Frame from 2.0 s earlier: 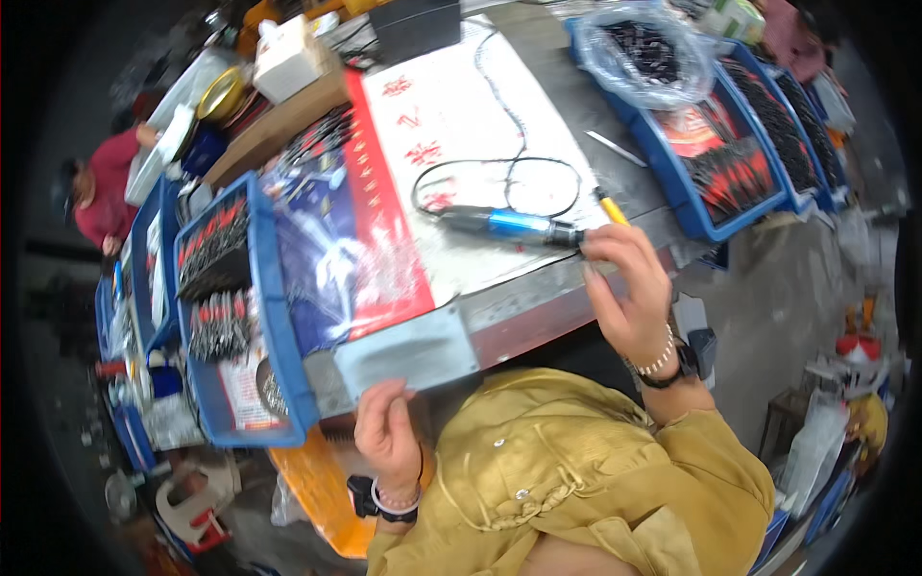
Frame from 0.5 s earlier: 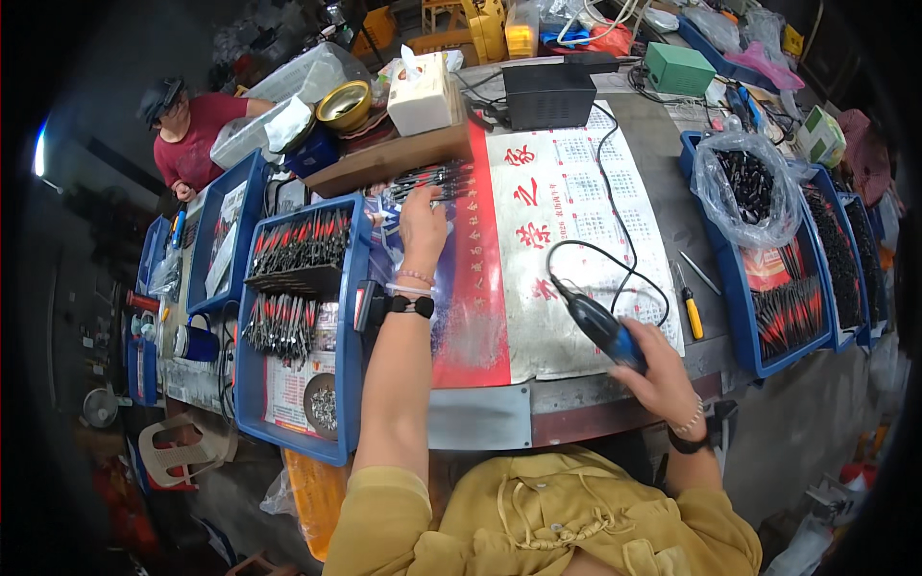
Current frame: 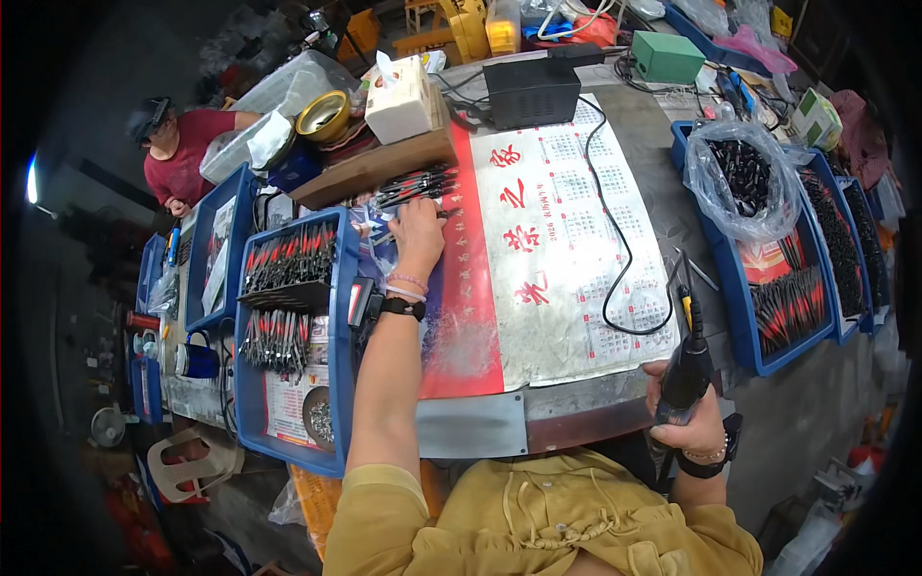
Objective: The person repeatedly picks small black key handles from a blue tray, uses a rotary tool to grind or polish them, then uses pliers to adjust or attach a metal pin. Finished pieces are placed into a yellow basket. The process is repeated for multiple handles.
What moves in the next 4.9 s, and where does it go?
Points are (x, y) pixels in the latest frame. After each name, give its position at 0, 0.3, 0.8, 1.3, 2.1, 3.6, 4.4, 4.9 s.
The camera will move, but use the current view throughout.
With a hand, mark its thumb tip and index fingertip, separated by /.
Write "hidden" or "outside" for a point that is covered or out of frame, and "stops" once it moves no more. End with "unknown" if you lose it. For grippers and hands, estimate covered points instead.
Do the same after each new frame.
blue and black corded electric screwdriver: (678, 396) (688, 426) (630, 466) (607, 453) (568, 430) (580, 456) (523, 498) (508, 483)
grey and red drawing compass: (432, 216) (470, 269) (506, 478) (544, 474) (548, 470) (557, 466) (563, 456) (565, 456)
left hand: (441, 222)/(435, 210) (482, 274)/(472, 256) (503, 460)/(527, 457) (540, 447)/(565, 457) (537, 444)/(558, 461) (552, 448)/(576, 451) (567, 457)/(581, 457) (568, 458)/(582, 459)
right hand: (652, 439)/(650, 370) (664, 449)/(672, 381) (611, 471)/(620, 421) (589, 471)/(594, 429) (563, 455)/(565, 420) (575, 483)/(578, 442) (542, 537)/(564, 507) (541, 531)/(535, 490)

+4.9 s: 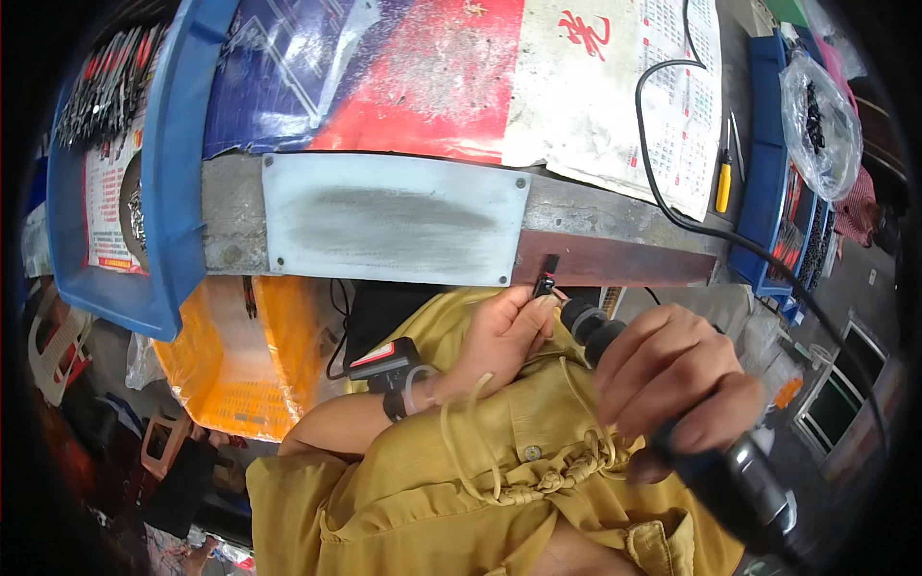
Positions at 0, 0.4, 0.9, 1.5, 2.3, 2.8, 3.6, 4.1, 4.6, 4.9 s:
blue and black corded electric screwdriver: (683, 439) (671, 448) (671, 441) (701, 446) (681, 443) (691, 428) (622, 264) (642, 266) (650, 254) (629, 244)
grey and red drawing compass: (539, 297) (541, 297) (540, 302) (536, 296) (535, 298) (535, 299) (540, 349) (544, 321) (538, 314) (536, 309)
left hand: (546, 302)/(562, 307) (549, 302)/(564, 305) (548, 305)/(557, 317) (547, 300)/(558, 308) (546, 304)/(557, 311) (546, 305)/(556, 311) (535, 317)/(561, 339) (533, 326)/(541, 298) (529, 317)/(528, 286) (521, 317)/(516, 289)
right hand: (623, 482)/(689, 434) (614, 473)/(698, 425) (610, 467)/(676, 416) (654, 484)/(740, 421) (632, 461)/(681, 417) (635, 453)/(690, 396) (604, 298)/(562, 266) (626, 293)/(588, 236) (636, 272)/(599, 226) (617, 261)/(577, 219)

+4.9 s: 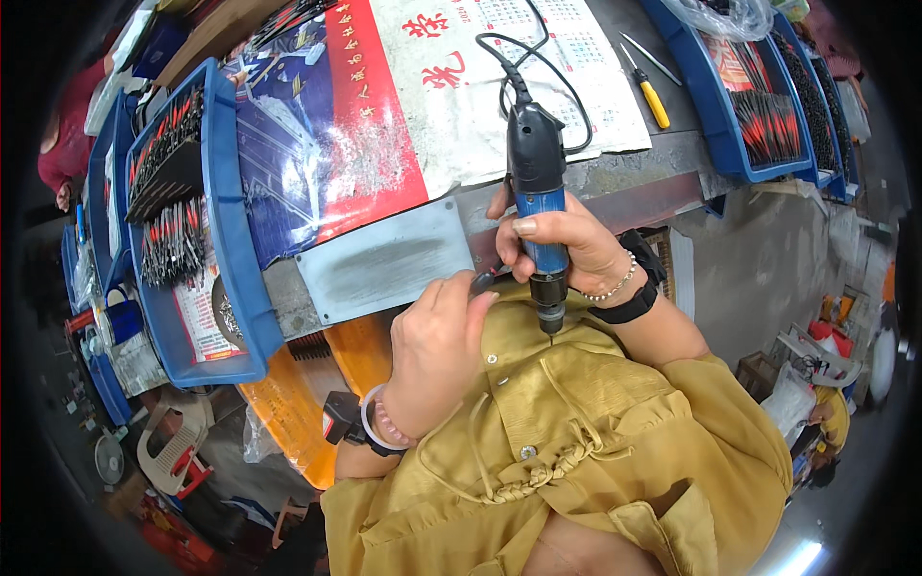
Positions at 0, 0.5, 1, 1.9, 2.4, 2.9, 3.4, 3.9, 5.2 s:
blue and black corded electric screwdriver: (540, 206) (609, 157) (612, 172) (628, 169) (631, 194) (645, 239) (592, 257) (569, 279) (564, 345)
grey and red drawing compass: (477, 287) (383, 217) (319, 163) stops
grey and red drawing compass: hidden hidden hidden hidden (272, 3) (455, 241) (511, 311) (514, 301) (526, 287)
left hand: (487, 299)/(473, 280) (377, 192)/(391, 169) (317, 153)/(304, 149) (308, 28)/(300, 15) outside (446, 231)/(452, 205) (495, 275)/(529, 281) (495, 273)/(530, 285) (530, 288)/(547, 281)
right hand: (522, 224)/(497, 210) (571, 174)/(551, 140) (580, 199)/(564, 163) (599, 198)/(588, 167) (599, 221)/(587, 186) (600, 281)/(595, 225) (554, 297)/(554, 251) (541, 313)/(539, 270) (538, 398)/(557, 337)

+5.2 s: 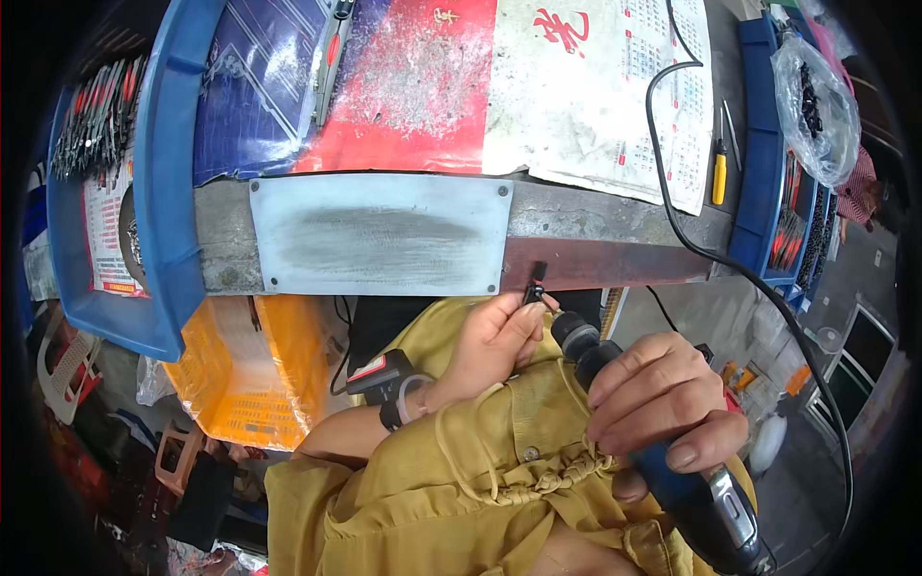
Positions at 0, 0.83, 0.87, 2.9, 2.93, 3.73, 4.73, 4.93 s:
blue and black corded electric screwdriver: (663, 455) (655, 457) (655, 458) (671, 439) (672, 438) (680, 286) (630, 274) (623, 283)
grey and red drawing compass: (529, 304) (534, 303) (534, 304) (530, 309) (530, 308) (517, 341) (528, 354) (547, 379)
left hand: (536, 308)/(554, 305) (540, 311)/(556, 310) (541, 311)/(555, 310) (538, 314)/(549, 317) (538, 314)/(549, 318) (509, 290)/(549, 321) (529, 339)/(520, 304) (517, 328)/(545, 362)
right hand: (609, 493)/(669, 453) (594, 479)/(669, 433) (591, 479)/(665, 435) (621, 462)/(664, 415) (622, 460)/(665, 413) (615, 321)/(621, 245) (603, 305)/(572, 242) (592, 330)/(560, 263)

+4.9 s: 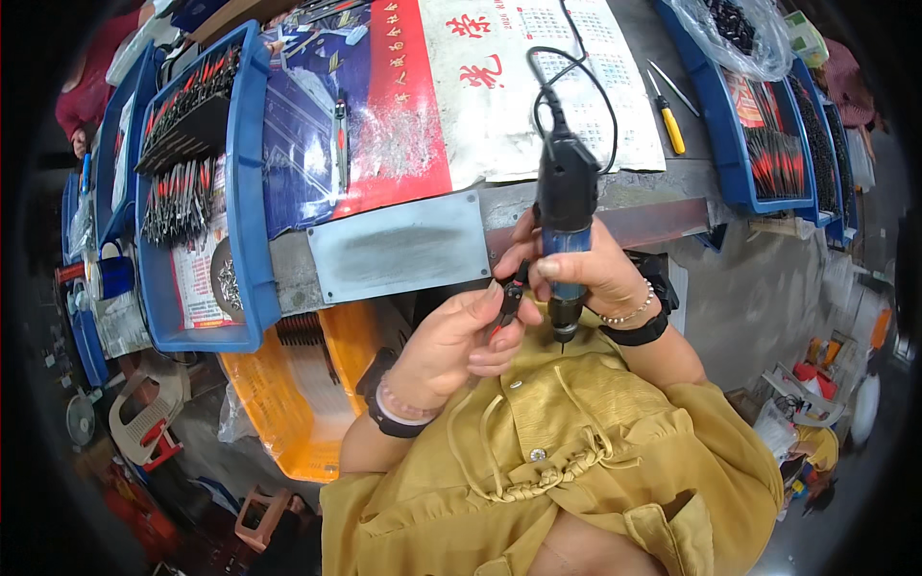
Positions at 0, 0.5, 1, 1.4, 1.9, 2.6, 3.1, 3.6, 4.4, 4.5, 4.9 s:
blue and black corded electric screwdriver: (566, 230) (548, 206) (629, 205) (621, 223) (629, 210) (652, 199) (644, 206) (650, 230) (588, 271) (581, 276) (581, 245)
grey and red drawing compass: (507, 308) (503, 297) (431, 233) (361, 152) (347, 147) stops
grey and red drawing compass: hidden hidden hidden hidden hidden (348, 7) (358, 12) (490, 175) (516, 301) stops
left hand: (490, 285)/(527, 314) (487, 250)/(531, 266) (417, 202)/(448, 191) (361, 135)/(355, 126) (347, 138)/(323, 125) (323, 34)/(321, 32) (366, 21)/(361, 9) (502, 195)/(500, 178) (504, 271)/(535, 286) (506, 273)/(537, 287) (511, 275)/(539, 299)
right hand: (542, 269)/(518, 235) (515, 227)/(514, 212) (599, 220)/(585, 192) (586, 245)/(573, 210) (593, 235)/(583, 200) (623, 215)/(609, 182) (610, 226)/(604, 194) (607, 262)/(606, 211) (554, 309)/(557, 264) (549, 315)/(553, 267) (549, 284)/(549, 240)

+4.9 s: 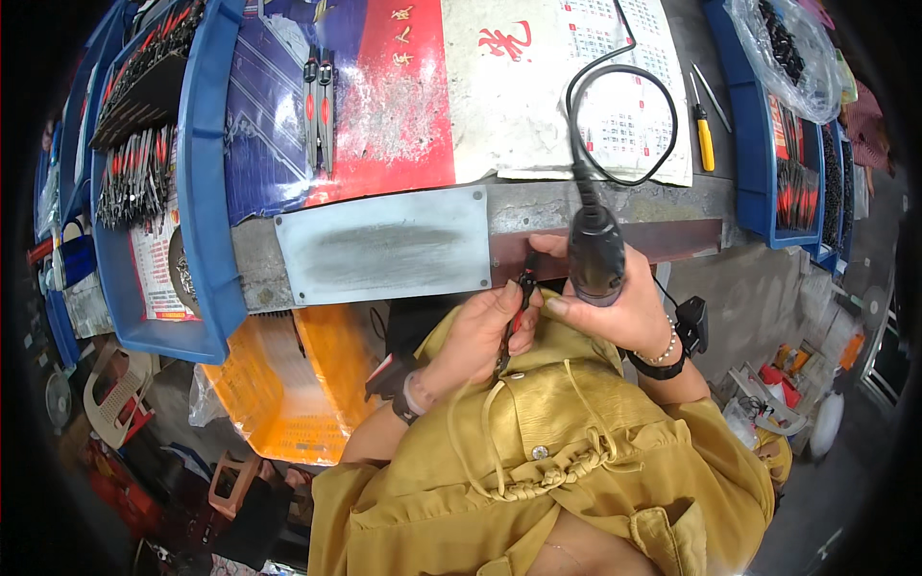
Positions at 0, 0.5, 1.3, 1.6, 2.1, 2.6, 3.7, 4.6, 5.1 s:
blue and black corded electric screwdriver: (596, 262) (600, 259) (627, 430) (616, 422) (598, 426) (596, 413) (640, 415) (671, 347) (560, 123)
grey and red drawing compass: (514, 320) (518, 314) (527, 295) (529, 295) (533, 297) (533, 299) (529, 297) (529, 294) (503, 301)
left hand: (511, 282)/(539, 308) (514, 285)/(543, 304) (532, 298)/(550, 302) (533, 297)/(551, 305) (540, 302)/(554, 310) (541, 303)/(548, 321) (537, 301)/(550, 307) (536, 299)/(552, 303) (506, 312)/(497, 282)
right hand: (557, 303)/(560, 250) (557, 296)/(563, 241) (576, 461)/(624, 412) (569, 454)/(609, 402) (546, 454)/(590, 405) (545, 434)/(580, 381) (586, 449)/(626, 388) (633, 394)/(663, 308) (541, 156)/(579, 113)

